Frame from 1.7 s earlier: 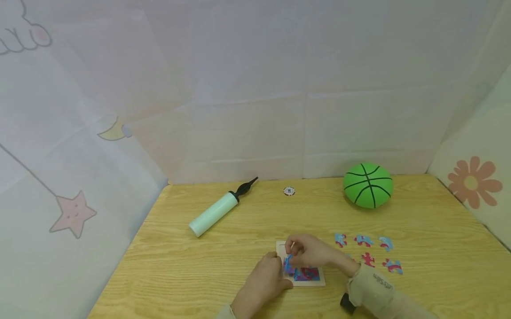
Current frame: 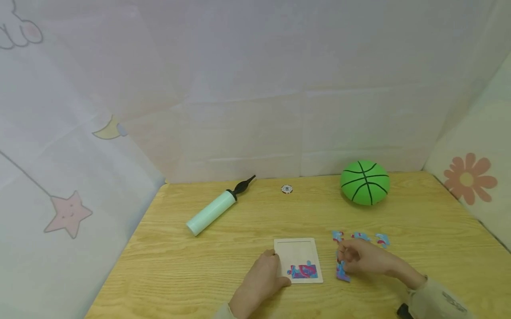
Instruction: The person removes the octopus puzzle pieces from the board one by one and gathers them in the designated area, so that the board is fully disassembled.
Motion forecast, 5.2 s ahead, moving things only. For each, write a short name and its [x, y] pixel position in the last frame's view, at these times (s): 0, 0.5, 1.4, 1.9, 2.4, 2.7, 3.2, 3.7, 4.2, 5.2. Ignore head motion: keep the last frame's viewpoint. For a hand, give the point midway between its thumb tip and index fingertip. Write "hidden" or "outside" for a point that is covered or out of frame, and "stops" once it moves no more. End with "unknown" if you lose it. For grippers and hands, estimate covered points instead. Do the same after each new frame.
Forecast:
blue and purple corner puzzle piece: [342, 273] [345, 280] stops
right hand: [336, 266] [338, 274] [341, 272] [328, 264] [292, 259] [284, 261] [284, 262] [285, 263] [286, 265] [287, 271]

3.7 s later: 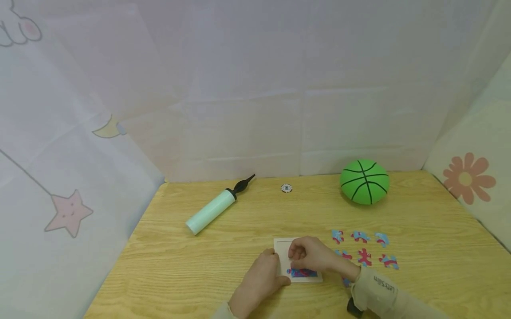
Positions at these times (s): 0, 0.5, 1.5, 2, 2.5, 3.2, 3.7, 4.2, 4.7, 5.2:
purple and red edge puzzle piece: [298, 273] [297, 273] [294, 270] [293, 270] [294, 269] [297, 272] [304, 265] [324, 254] [340, 257] [358, 272]
right hand: [284, 263] [286, 264] [287, 270] [287, 270] [287, 271] [284, 266] [291, 258] [311, 247] [328, 249] [343, 265]

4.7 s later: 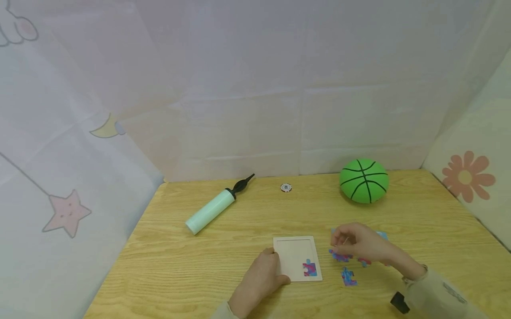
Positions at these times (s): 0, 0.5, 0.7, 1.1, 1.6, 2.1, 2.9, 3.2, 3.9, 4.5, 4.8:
purple and red edge puzzle piece: [340, 256] [357, 271] [363, 280] [371, 281] stops
right hand: [328, 249] [343, 264] [349, 273] [357, 275] [357, 276] [350, 267] [295, 259] [296, 266] [299, 270] [299, 264] [299, 261]

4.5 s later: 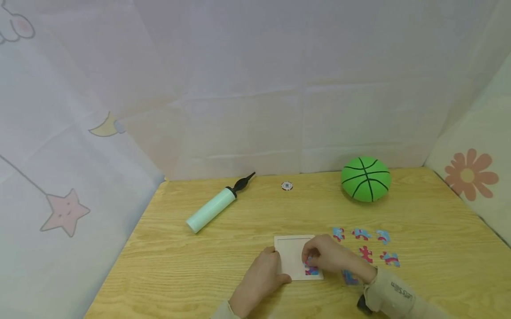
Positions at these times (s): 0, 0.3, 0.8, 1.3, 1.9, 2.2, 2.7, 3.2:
purple, pink and blue corner puzzle piece: [311, 269] [312, 268] [322, 259] [349, 259] [392, 278] [402, 285] stops
right hand: [300, 263] [301, 261] [312, 252] [339, 251] [377, 268] [386, 274] stops

